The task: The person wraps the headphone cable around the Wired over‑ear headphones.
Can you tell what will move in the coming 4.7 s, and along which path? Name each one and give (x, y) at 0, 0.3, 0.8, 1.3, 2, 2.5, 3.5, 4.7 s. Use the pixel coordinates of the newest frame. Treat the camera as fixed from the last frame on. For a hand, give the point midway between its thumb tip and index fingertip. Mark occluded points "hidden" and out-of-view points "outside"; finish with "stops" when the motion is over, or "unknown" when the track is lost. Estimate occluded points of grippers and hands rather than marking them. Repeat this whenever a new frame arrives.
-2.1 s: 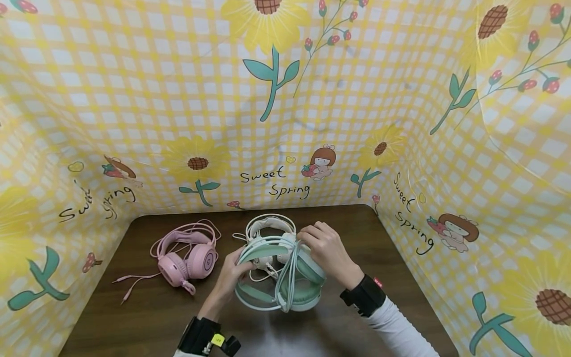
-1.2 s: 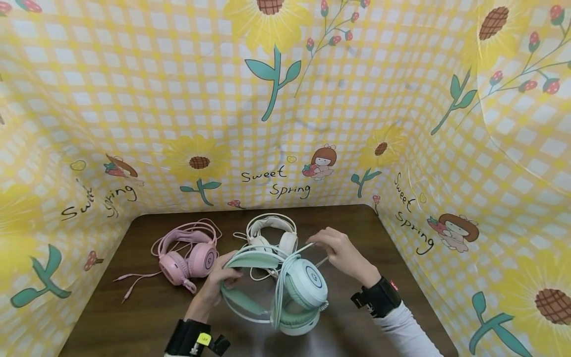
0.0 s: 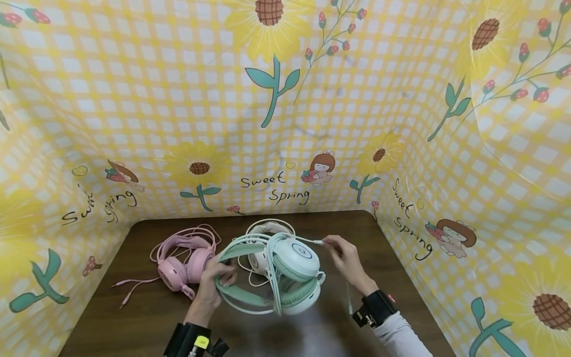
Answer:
mint green wired headphones: (274, 273) (271, 269) (268, 262) (273, 258) (254, 238) (247, 239) (281, 273) (274, 280)
left hand: (224, 266) (223, 265) (218, 260) (222, 255) (207, 246) (205, 249) (239, 261) (240, 257)
right hand: (315, 243) (309, 247) (302, 266) unknown

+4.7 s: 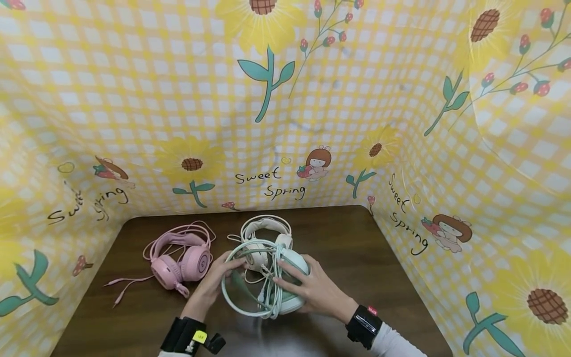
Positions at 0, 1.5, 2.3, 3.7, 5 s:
mint green wired headphones: (269, 280) (350, 243) stops
white wired headphones: (266, 242) (266, 242) (263, 242) (262, 280) (257, 275)
left hand: (235, 255) (195, 305) (195, 296) (228, 252) (213, 253)
right hand: (274, 295) (338, 241) (249, 247) (277, 307) (296, 286)

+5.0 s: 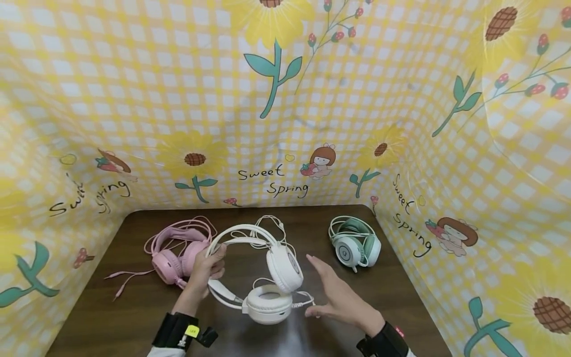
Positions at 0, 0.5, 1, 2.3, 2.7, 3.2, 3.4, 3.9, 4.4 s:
white wired headphones: (260, 275) (260, 286) (247, 287) (263, 286) (266, 290) (266, 285) (263, 285) (261, 268) (265, 242)
left hand: (215, 251) (218, 253) (199, 255) (222, 262) (224, 266) (217, 260) (213, 261) (203, 249) (205, 234)
right hand: (298, 286) (285, 303) unknown

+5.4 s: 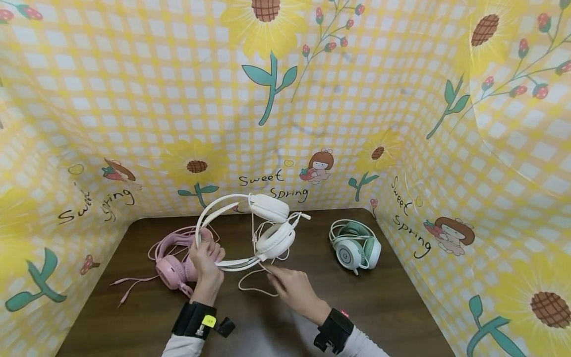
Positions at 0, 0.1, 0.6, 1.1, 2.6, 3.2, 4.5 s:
white wired headphones: (250, 232) (246, 233) (238, 241) (225, 248) (271, 280) (269, 280) (264, 248)
left hand: (197, 234) (196, 235) (191, 241) (179, 248) (236, 259) (221, 262) (208, 242)
right hand: (257, 270) (260, 272) (281, 272) (290, 254) (265, 250) (290, 244) (280, 256)

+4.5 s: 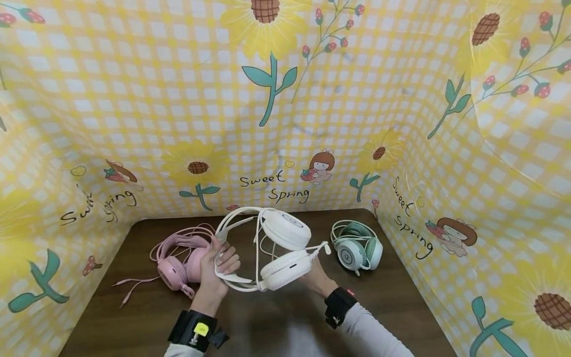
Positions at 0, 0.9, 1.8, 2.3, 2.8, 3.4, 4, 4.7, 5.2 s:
white wired headphones: (265, 249) (258, 229) (240, 244) (228, 254) (249, 266) (266, 283) (269, 294) (266, 287) (261, 284)
left hand: (209, 243) (206, 227) (198, 241) (187, 252) (209, 259) (224, 266) (227, 273) (213, 270) (205, 268)
right hand: (281, 257) (260, 272) (279, 279) (297, 262) (286, 253) (275, 255) (280, 248) (295, 242) (305, 243)

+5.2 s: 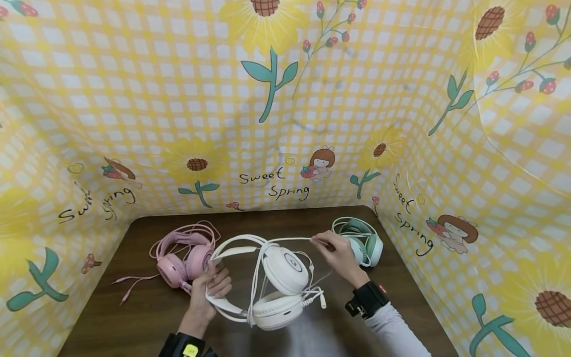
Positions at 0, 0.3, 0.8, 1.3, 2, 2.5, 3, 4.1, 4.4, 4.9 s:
white wired headphones: (261, 282) (263, 279) (265, 285) (262, 280) (256, 273) (256, 274) (256, 273) (255, 257) (254, 252) (253, 244)
left hand: (205, 266) (205, 264) (208, 270) (206, 269) (199, 265) (200, 266) (201, 268) (201, 261) (200, 256) (200, 249)
right hand: (305, 241) (305, 238) (304, 252) (310, 256) (308, 247) (310, 251) (308, 258) (300, 274) (296, 277) (286, 282)

